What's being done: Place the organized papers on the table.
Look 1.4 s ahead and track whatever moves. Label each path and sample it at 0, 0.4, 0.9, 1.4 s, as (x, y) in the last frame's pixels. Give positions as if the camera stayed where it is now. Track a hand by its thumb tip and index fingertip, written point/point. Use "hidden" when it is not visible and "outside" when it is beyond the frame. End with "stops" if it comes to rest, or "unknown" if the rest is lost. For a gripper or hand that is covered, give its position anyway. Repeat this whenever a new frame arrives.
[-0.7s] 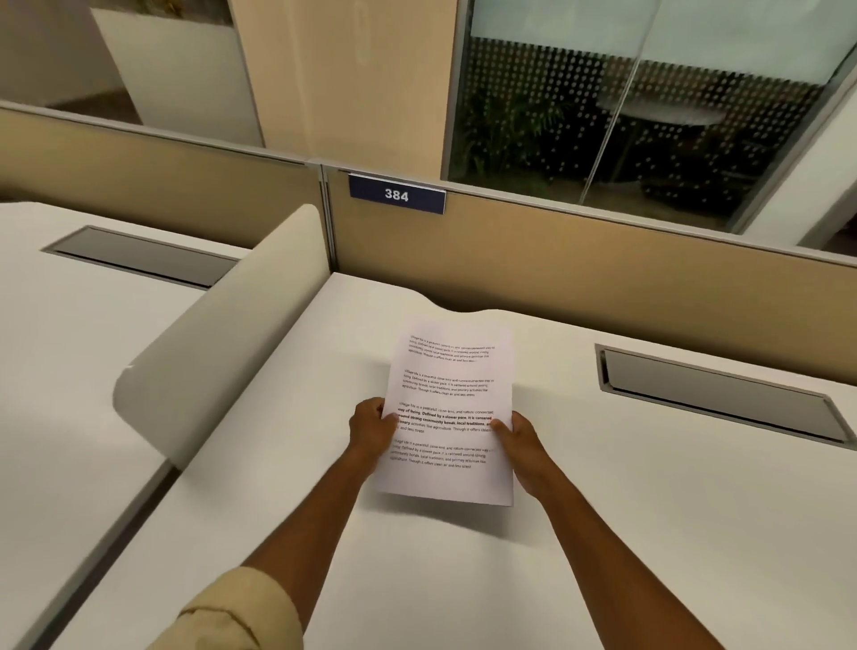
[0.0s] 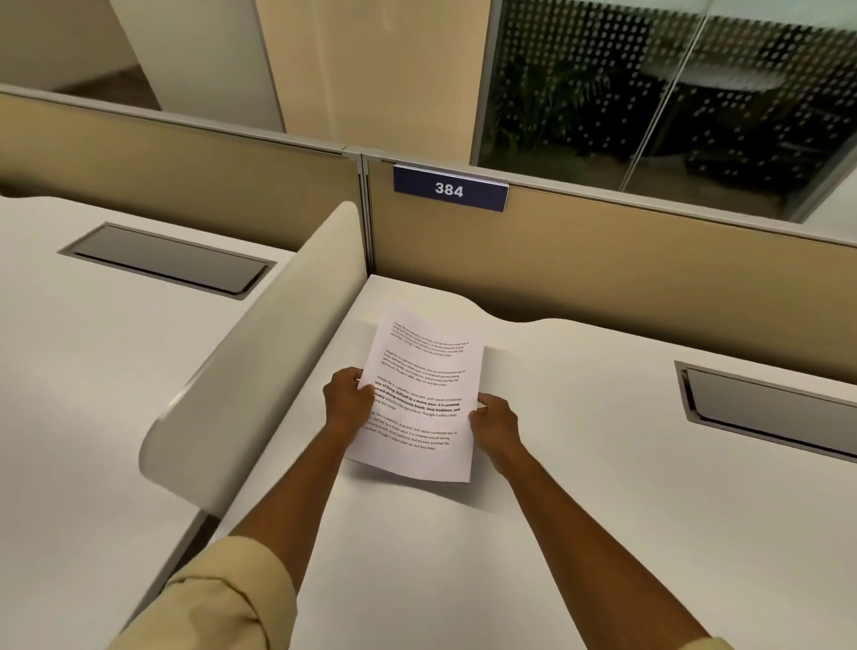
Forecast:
stack of printed white papers: (422, 393) (403, 360) (393, 337) (394, 335)
left hand: (366, 388)/(369, 382) (351, 352)/(349, 337) (337, 336)/(344, 331) (341, 335)/(347, 335)
right hand: (481, 417)/(465, 400) (452, 377)/(441, 371) (431, 359)/(435, 357) (431, 355)/(443, 344)

